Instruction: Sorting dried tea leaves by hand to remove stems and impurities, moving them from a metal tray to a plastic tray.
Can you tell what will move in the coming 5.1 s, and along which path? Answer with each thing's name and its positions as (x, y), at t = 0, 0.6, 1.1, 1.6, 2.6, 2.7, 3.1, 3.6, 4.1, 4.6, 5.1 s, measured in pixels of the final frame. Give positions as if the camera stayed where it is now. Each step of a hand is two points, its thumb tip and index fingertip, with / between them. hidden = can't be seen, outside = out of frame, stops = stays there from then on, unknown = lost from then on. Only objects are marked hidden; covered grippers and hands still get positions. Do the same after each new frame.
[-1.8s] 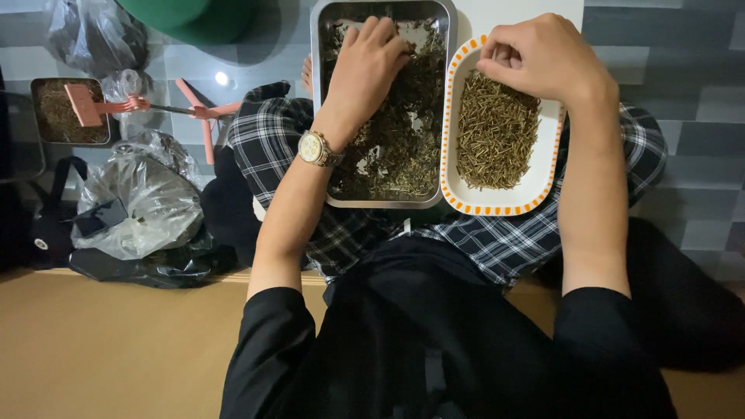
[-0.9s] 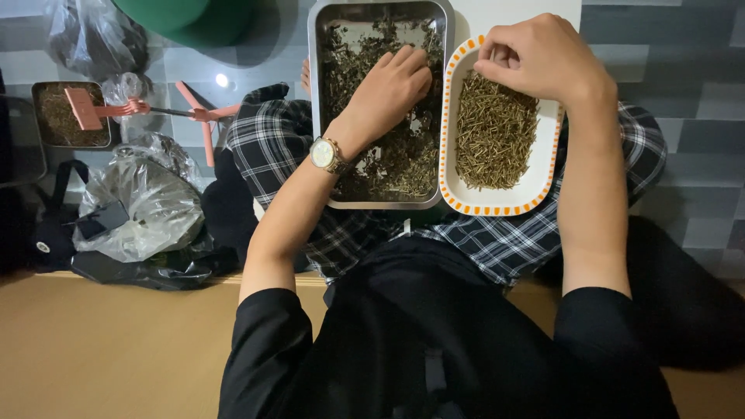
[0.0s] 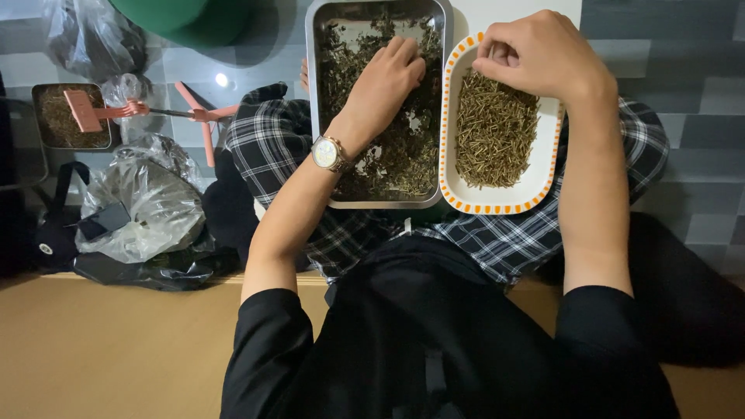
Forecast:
left hand: (417, 78)/(414, 72) (413, 70)/(414, 62) (431, 87)/(429, 73) (431, 76)/(428, 74) (429, 71)/(418, 58) (427, 71)/(417, 58) (423, 69)/(417, 55) (410, 67)/(410, 63) (419, 68)/(418, 62) stops
right hand: (483, 65)/(486, 53) (482, 67)/(486, 56) (482, 66)/(485, 55) (482, 66)/(484, 56) (439, 71)/(435, 60) (438, 71)/(433, 63) (441, 68)/(439, 62) (490, 77)/(487, 72) (486, 75)/(484, 66) (464, 73)/(462, 62) (444, 58)/(446, 60)

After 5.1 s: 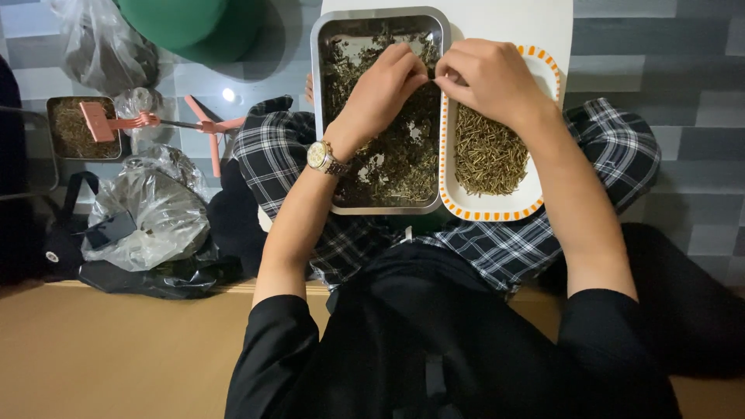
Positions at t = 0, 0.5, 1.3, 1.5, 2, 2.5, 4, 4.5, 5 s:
left hand: (421, 78)/(416, 74) (408, 90)/(397, 56) (406, 98)/(405, 73) (409, 91)/(406, 75) (402, 82)/(405, 68) (411, 73)/(404, 71) (385, 111)/(398, 73) (391, 69)/(402, 40) (379, 131)/(376, 77)
right hand: (445, 72)/(447, 74) (491, 82)/(490, 72) (481, 85)/(483, 75) (481, 85)/(484, 75) (481, 85)/(484, 74) (479, 85)/(483, 76) (492, 95)/(488, 84) (483, 95)/(476, 82) (414, 123)/(393, 57)

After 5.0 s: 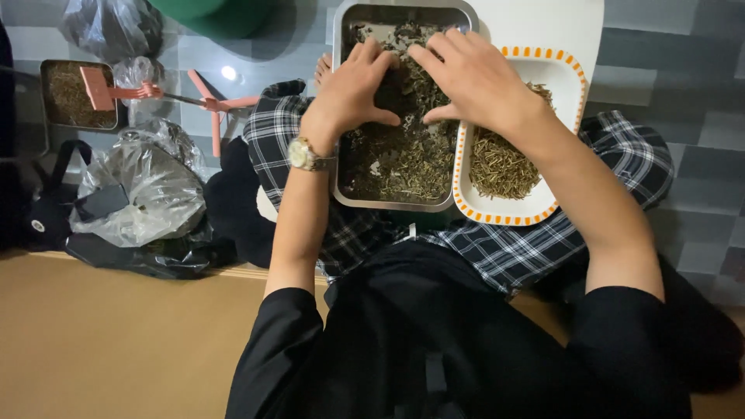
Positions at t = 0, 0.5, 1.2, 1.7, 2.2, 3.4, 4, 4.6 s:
left hand: (391, 120)/(393, 64) (393, 79)/(392, 54) (398, 47)/(390, 48) (391, 50)/(383, 45) (387, 48)/(383, 44) (414, 63)/(406, 64) stops
right hand: (429, 115)/(415, 44) (428, 80)/(421, 55) (426, 68)/(433, 62) (417, 75)/(415, 61) (414, 76)/(415, 61) (426, 61)/(425, 58) (421, 72)/(422, 50) (430, 57)/(430, 54)

